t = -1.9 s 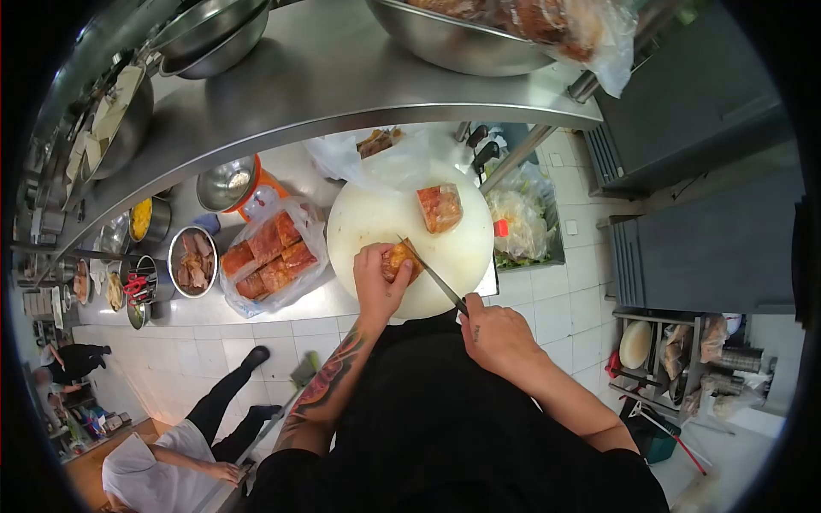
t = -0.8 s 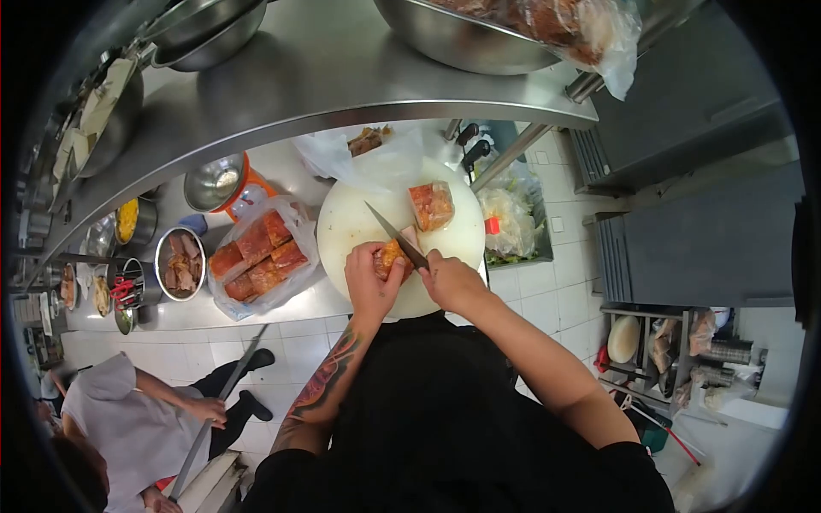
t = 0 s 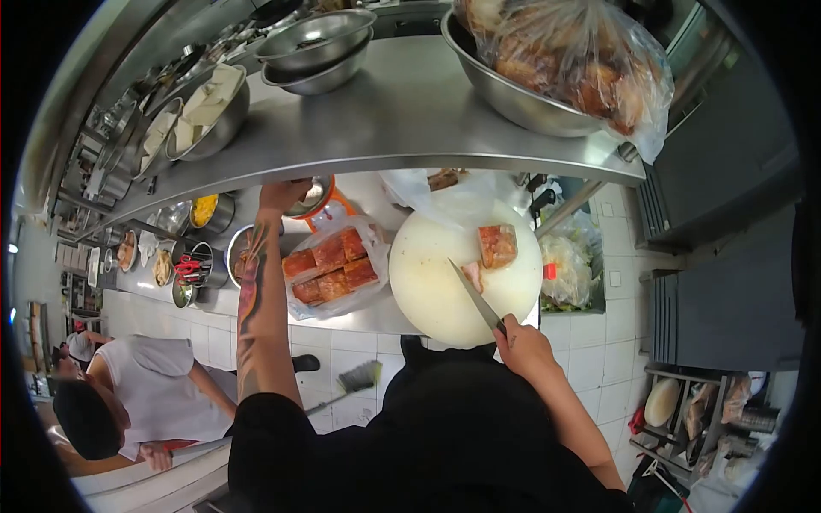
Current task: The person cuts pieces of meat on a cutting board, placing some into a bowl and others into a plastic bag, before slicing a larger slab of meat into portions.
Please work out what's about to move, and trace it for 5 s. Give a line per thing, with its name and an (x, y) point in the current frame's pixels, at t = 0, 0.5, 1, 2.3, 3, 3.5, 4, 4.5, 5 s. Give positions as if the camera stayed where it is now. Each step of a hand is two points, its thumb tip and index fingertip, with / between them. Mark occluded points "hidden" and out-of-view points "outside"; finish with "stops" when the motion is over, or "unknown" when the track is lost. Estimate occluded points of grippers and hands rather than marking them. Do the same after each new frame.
kitchen knife with black handle: (480, 301) (480, 296) (479, 294) (477, 290) (448, 238) (453, 250) (448, 246) (479, 295) (476, 298)
block of roast pork: (360, 220) (314, 187) (316, 189) (442, 282) (440, 265) (444, 268) (443, 269) (434, 283) (430, 284)
left hand: (305, 189)/(304, 177) (320, 191)/(321, 176) (322, 195)/(321, 174) (445, 275)/(440, 252) (448, 272)/(437, 252) (449, 274)/(440, 252) (449, 275)/(441, 252) (425, 303)/(436, 270) (434, 299)/(421, 257)
right hand: (497, 328)/(509, 327) (496, 326)/(507, 325) (494, 326)/(506, 323) (493, 325)/(500, 317) (466, 278)/(476, 275) (472, 288)/(477, 277) (467, 280)/(470, 265) (494, 325)/(499, 327) (491, 324)/(499, 325)

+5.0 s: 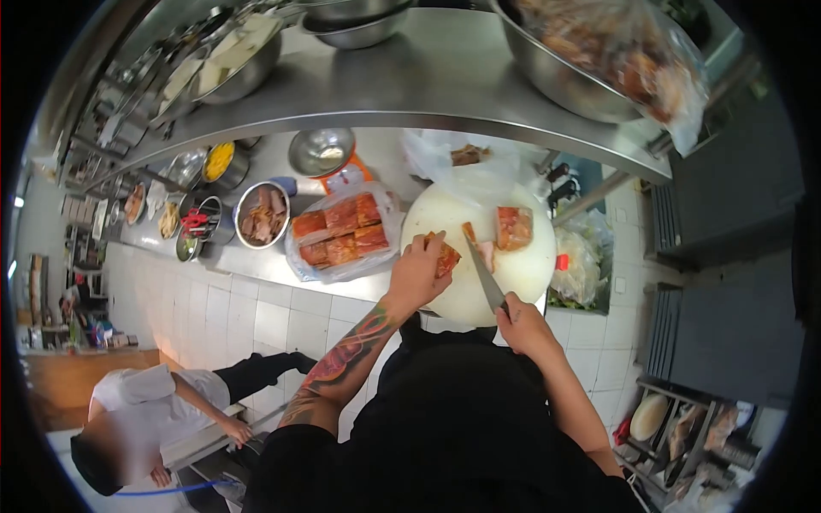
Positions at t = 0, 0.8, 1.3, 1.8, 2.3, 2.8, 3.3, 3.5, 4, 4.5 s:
kitchen knife with black handle: (488, 278) (484, 278) (510, 279) (537, 289) (544, 293) (529, 290) (529, 288) (521, 286) (498, 281) (497, 273)
block of roast pork: (443, 258) (322, 243) (313, 253) stops
pale pork slice: (488, 254) (488, 254) (488, 254) (488, 254) (489, 258) (489, 267) (475, 284) (406, 259) (263, 229) hidden
thin strip of pork rind: (468, 232) (468, 232) (468, 232) (460, 241) (485, 246) (492, 265) (483, 271) (409, 243) hidden hidden
left hand: (444, 274)/(437, 230) (343, 262)/(342, 235) (394, 271)/(397, 247) (457, 240)/(457, 234) (491, 253)/(483, 234) (490, 267)/(489, 251) (480, 276)/(478, 267) (406, 253)/(401, 241) (246, 208)/(247, 209) (303, 261)/(278, 237)
right hand: (499, 307)/(507, 308) (496, 311)/(506, 309) (517, 318)/(521, 312) (540, 328)/(541, 326) (550, 331)/(551, 328) (538, 326)/(540, 321) (535, 323)/(537, 316) (528, 323)/(529, 317) (509, 315)/(512, 303) (505, 305)/(509, 292)

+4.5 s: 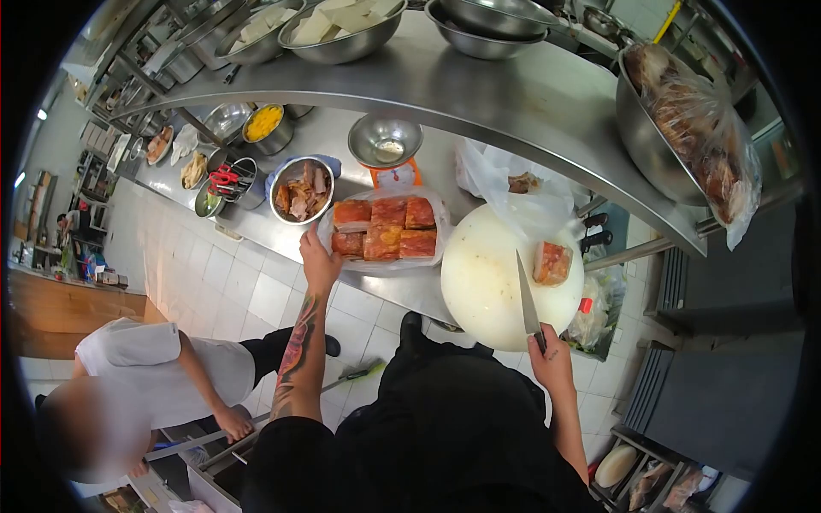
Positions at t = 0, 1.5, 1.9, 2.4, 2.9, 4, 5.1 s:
kitchen knife with black handle: (530, 304) (527, 304) (526, 303) (542, 309) (580, 319) (570, 331) (560, 324)
square chunk of roast pork: (552, 263) (552, 263) (552, 263) (552, 263) (559, 265) hidden (461, 196)
scrap of clear plastic film: hidden hidden hidden hidden (568, 262) (575, 293) hidden
left hand: (335, 248)/(315, 217) (345, 254)/(347, 233) (348, 262)/(349, 238) (332, 243)/(329, 237) (563, 266)/(568, 243) (578, 280)/(580, 274) (483, 215)/(463, 171)
right hand: (532, 335)/(537, 324) (529, 338)/(535, 324) (529, 337)/(535, 323) (541, 343)/(548, 329) (570, 348)/(572, 338) (564, 360)/(569, 349) (553, 355)/(557, 345)

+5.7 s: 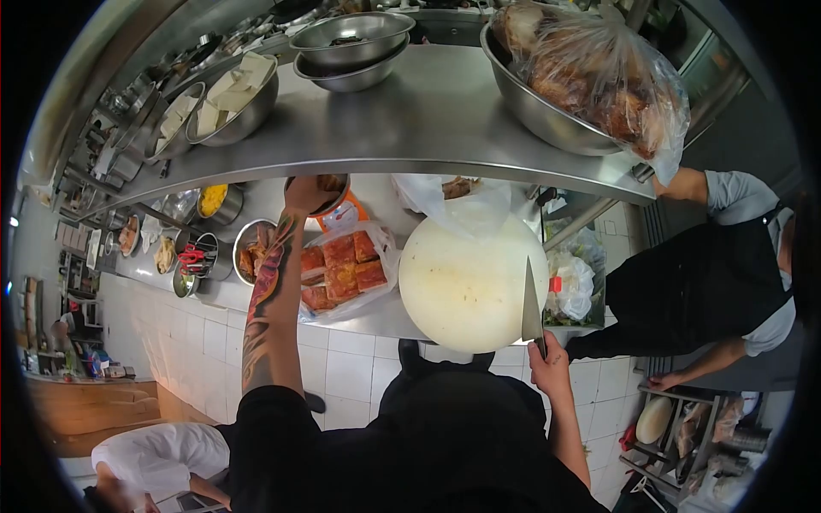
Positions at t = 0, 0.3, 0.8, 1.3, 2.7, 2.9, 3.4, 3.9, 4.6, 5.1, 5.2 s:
kitchen knife with black handle: (531, 309) (531, 306) (531, 306) (510, 308) (496, 314) (493, 310) (490, 306) (472, 289) (491, 301) (499, 320) (498, 323)
square chunk of roast pork: (330, 183) (329, 184) (328, 185) (452, 271) (454, 293) (454, 293) (455, 292) (444, 294) (446, 282) (449, 302) (450, 302)
left hand: (336, 193)/(325, 164) (336, 190)/(323, 164) (338, 188)/(325, 167) (463, 279)/(458, 258) (465, 289)/(450, 272) (466, 289)/(450, 272) (465, 287)/(450, 272) (454, 289)/(439, 273) (450, 299)/(454, 265) (460, 310)/(449, 283) (463, 309)/(450, 283)
right hand: (531, 341)/(533, 331) (531, 339)/(534, 331) (533, 337)/(535, 329) (516, 338)/(521, 321) (520, 349)/(522, 323) (518, 346)/(521, 329) (507, 325)/(516, 326) (491, 316)/(500, 319) (505, 329)/(512, 328) (519, 356)/(525, 346) (521, 364)/(526, 349)

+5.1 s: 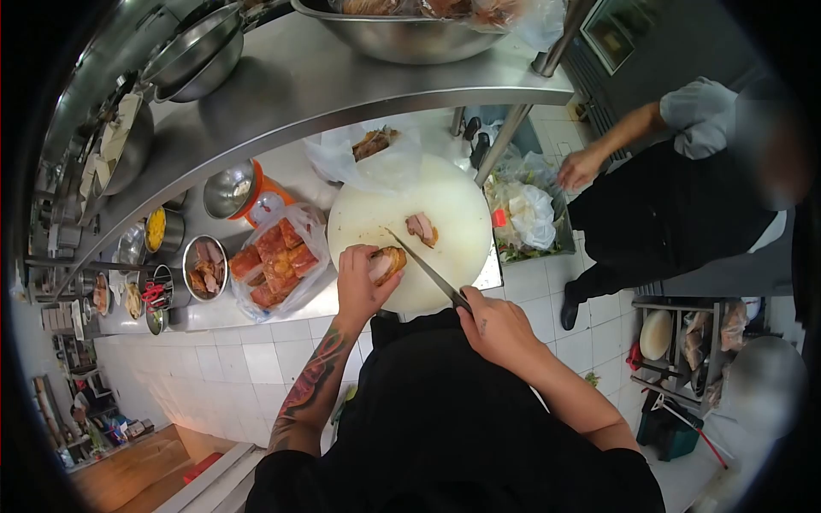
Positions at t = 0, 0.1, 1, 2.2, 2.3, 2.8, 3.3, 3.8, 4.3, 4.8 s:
kitchen knife with black handle: (431, 273) (432, 276) (427, 274) (417, 250) (416, 249) (417, 248) (415, 249) (417, 251) (427, 267) (428, 277)
square chunk of roast pork: (386, 264) (386, 264) (386, 266) hidden hidden (241, 186) (292, 205) (365, 233) (391, 266) (387, 265)
left hand: (396, 270)/(375, 245) (398, 268)/(376, 245) (398, 267)/(377, 247) (244, 179)/(234, 168) (248, 181)/(236, 164) (251, 187)/(236, 165) (240, 183)/(227, 164) (369, 244)/(354, 207) (405, 298)/(393, 266) (398, 268)/(371, 250)
right hand: (463, 307)/(469, 294) (468, 316)/(471, 297) (452, 303)/(464, 296) (437, 279)/(451, 276) (437, 277)/(451, 276) (436, 276)/(452, 274) (438, 278)/(451, 274) (440, 278)/(450, 274) (456, 295)/(463, 287) (468, 312)/(470, 291)

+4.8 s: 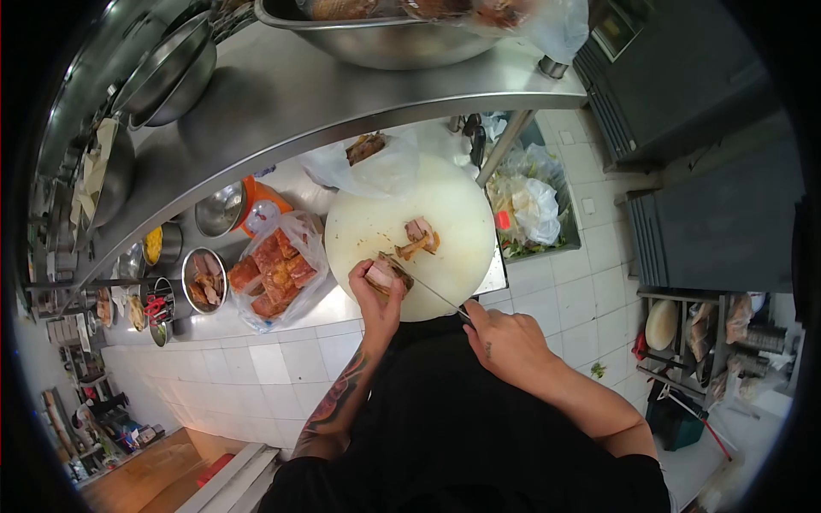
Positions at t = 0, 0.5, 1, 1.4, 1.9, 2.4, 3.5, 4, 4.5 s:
kitchen knife with black handle: (430, 290) (428, 290) (430, 280) (412, 282) (390, 264) (376, 253) (420, 292) (379, 257) (375, 250)
square chunk of roast pork: (387, 274) (386, 272) (371, 266) (365, 265) (361, 265) (360, 266) (362, 270) stops
left hand: (399, 276)/(370, 259) (395, 274)/(369, 258) (365, 260)/(357, 251) (368, 256)/(357, 251) (367, 257)/(357, 254) (364, 259)/(354, 256) (372, 264)/(349, 253) stops
right hand: (472, 326)/(473, 304) (469, 327)/(474, 311) (462, 311)/(468, 299) (446, 321)/(451, 303) (424, 310)/(426, 294) (405, 287)/(408, 278) (453, 327)/(457, 309) (417, 289)/(420, 282) (405, 277)/(411, 275)

